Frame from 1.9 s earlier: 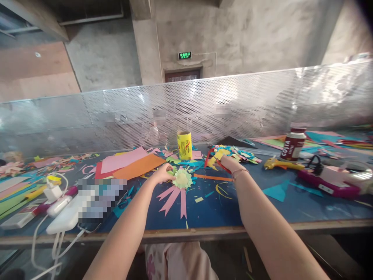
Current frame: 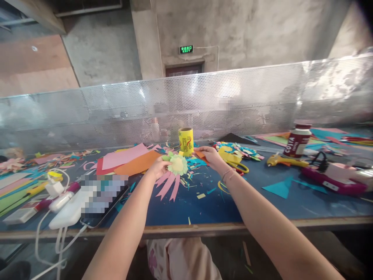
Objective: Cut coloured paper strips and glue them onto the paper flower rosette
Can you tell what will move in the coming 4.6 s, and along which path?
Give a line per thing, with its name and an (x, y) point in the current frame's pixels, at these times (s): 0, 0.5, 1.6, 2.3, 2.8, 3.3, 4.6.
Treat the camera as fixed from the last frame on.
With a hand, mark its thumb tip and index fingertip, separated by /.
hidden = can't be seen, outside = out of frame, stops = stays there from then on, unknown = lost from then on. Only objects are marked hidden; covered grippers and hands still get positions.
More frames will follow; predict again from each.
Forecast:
green paper flower rosette with pink ribbons: (177, 166) (175, 162) (182, 160) (182, 160) (179, 159) hidden (173, 177)
orange paper strip: (202, 156) (197, 151) (196, 148) (197, 148) (196, 148) (205, 143) hidden
left hand: (174, 163)/(173, 154) (171, 161)/(171, 154) (180, 158)/(176, 153) (178, 159)/(175, 152) (174, 157)/(172, 151) unknown
right hand: (195, 152)/(196, 150) (193, 156)/(195, 147) (190, 150)/(191, 146) (193, 149)/(194, 148) (193, 150)/(194, 149) (208, 147)/(211, 140) (204, 154)/(202, 140)

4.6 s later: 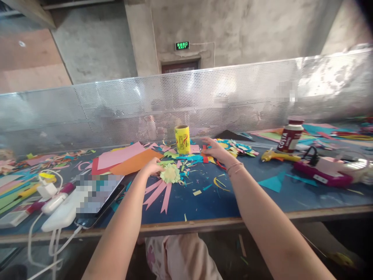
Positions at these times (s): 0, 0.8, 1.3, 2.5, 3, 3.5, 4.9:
red and yellow scissors: (233, 164) (233, 164) (233, 164) (222, 164) (221, 161) hidden (182, 148)
red paper strip: (205, 159) (205, 159) (204, 152) (204, 164) (204, 164) (204, 164) (206, 175)
left hand: (166, 170)/(162, 163) (165, 171)/(161, 165) (164, 172)/(161, 165) (164, 173)/(161, 165) (168, 172)/(165, 166) (168, 171)/(163, 165) (188, 164)/(185, 166)
right hand: (201, 151)/(198, 138) (206, 159)/(206, 158) (206, 159)/(205, 158) (222, 164)/(220, 161) (220, 158)/(224, 159) (202, 168)/(204, 164) (186, 160)/(184, 154)

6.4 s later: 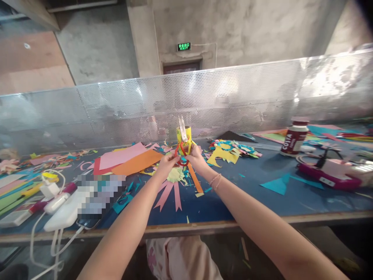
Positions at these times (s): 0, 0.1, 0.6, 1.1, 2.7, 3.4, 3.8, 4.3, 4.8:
red and yellow scissors: (184, 142) (185, 143) (182, 145) (192, 141) hidden (188, 146) (188, 147) (194, 145) (233, 135)
left hand: (183, 156)/(182, 158) (182, 157)/(181, 159) (177, 157)/(176, 157) (165, 151)/(162, 152) (152, 144)/(163, 154) (171, 148)/(180, 157) (170, 151)/(181, 159) (182, 165)/(185, 159) (177, 165)/(179, 154)
right hand: (184, 157)/(187, 149) (184, 157)/(186, 149) (183, 159)/(183, 150) (193, 142)/(194, 142) unknown

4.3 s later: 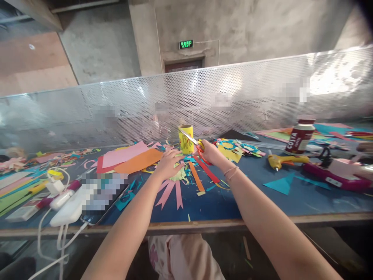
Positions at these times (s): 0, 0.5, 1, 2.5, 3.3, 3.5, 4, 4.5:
orange paper strip: (196, 177) (196, 177) (196, 177) (167, 145) (174, 145) (174, 146) (168, 157) (172, 153)
red and yellow scissors: (196, 144) (235, 134) (215, 144) (192, 151) (186, 156) (186, 156) (204, 170) (208, 167)
left hand: (183, 163)/(187, 158) (178, 163)/(181, 153) (178, 164)/(179, 156) (166, 149)/(165, 152) (170, 151)/(171, 153) (170, 151)/(170, 153) (172, 153)/(169, 152) (179, 155)/(172, 155)
right hand: (195, 153)/(200, 149) (236, 142)/(238, 138) (211, 150)/(215, 152) (187, 157)/(194, 155) (180, 162)/(190, 164) (180, 161)/(192, 163) (200, 166)/(204, 166) (179, 166)/(174, 160)

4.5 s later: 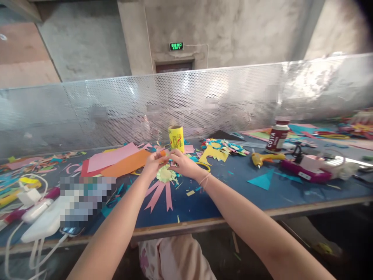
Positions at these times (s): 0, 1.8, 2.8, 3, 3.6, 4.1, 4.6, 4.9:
orange paper strip: (161, 155) (172, 159) (177, 160) (178, 161) (178, 162) (178, 161) stops
yellow hot glue gun: (265, 159) (263, 157) (206, 145) (202, 149) (201, 149) (202, 149) (204, 148) (206, 151)
left hand: (168, 156)/(161, 156) (176, 157)/(170, 160) (179, 161)/(174, 163) (180, 163)/(176, 165) (179, 163)/(176, 165) (179, 161)/(175, 163) (177, 159)/(174, 161) (176, 157)/(173, 159)
right hand: (169, 167)/(163, 161) (267, 146)/(270, 147) (205, 152)/(211, 150) (205, 155)/(210, 154) (204, 156)/(209, 155) (205, 156)/(209, 155) (203, 156)/(211, 153) (204, 157)/(212, 156)

